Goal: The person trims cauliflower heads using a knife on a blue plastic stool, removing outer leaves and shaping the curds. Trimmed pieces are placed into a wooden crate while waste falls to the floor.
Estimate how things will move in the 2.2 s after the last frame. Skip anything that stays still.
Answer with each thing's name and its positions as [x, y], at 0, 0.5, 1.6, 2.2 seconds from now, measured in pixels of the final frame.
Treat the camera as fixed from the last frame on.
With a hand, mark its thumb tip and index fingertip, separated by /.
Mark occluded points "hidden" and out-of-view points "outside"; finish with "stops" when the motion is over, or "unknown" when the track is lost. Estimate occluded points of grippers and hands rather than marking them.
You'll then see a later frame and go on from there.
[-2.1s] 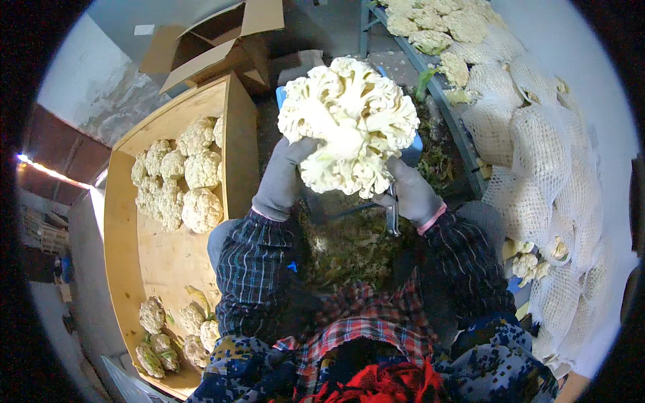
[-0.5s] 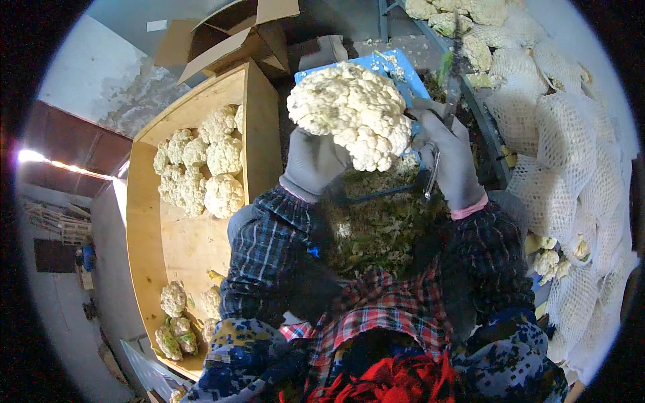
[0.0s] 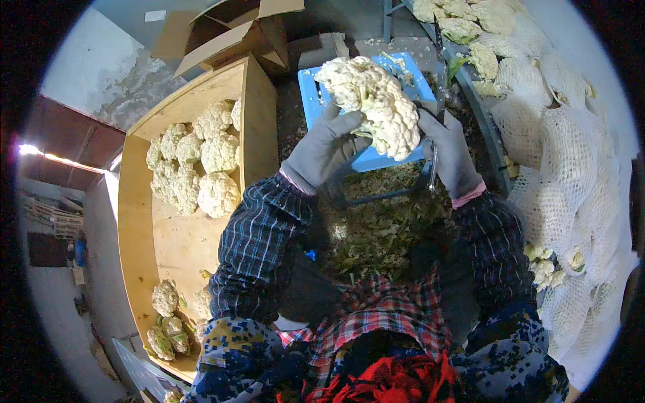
large white cauliflower head: [369, 103] [349, 98] [318, 91] [325, 101]
large steel knife: [440, 99] [435, 152] [426, 100] [396, 110]
left hand: [356, 115]/[358, 91] [328, 110]/[350, 99] [285, 102]/[318, 83] [325, 123]/[319, 94]
right hand: [418, 111]/[408, 108] [431, 105]/[406, 103] [436, 142]/[429, 135] [416, 150]/[406, 150]

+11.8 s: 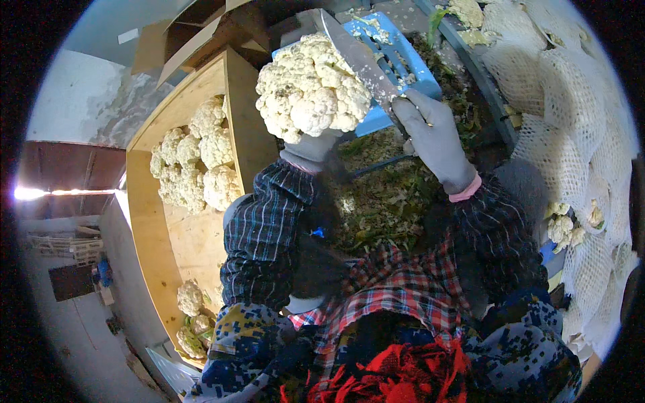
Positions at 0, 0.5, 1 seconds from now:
right hand: [396, 105]/[390, 114] [387, 112]/[377, 119] [396, 104]/[387, 115]

